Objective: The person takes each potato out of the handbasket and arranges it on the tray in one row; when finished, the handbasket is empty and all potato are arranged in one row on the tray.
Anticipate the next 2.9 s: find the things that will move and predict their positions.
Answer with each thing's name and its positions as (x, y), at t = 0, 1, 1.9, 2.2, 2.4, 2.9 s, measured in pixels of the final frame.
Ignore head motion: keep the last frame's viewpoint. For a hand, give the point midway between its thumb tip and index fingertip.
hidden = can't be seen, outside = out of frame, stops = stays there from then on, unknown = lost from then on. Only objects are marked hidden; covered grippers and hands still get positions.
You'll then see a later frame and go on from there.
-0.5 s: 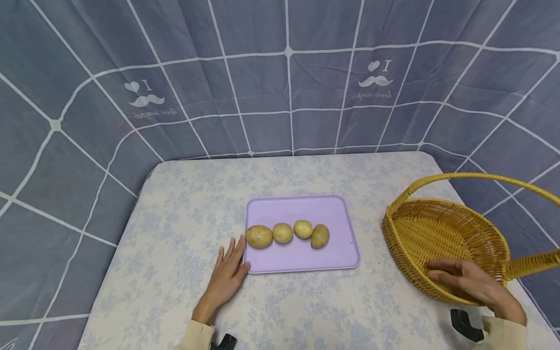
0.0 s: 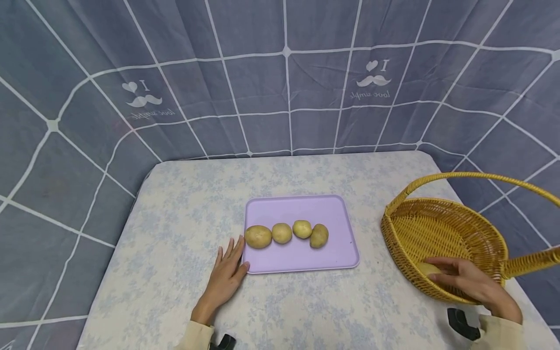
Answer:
yellow oval potato: (429, 270) (420, 239) (348, 224) (342, 232) stops
right hand: (425, 269) (423, 235) (349, 221) (343, 228) (341, 229) (337, 229)

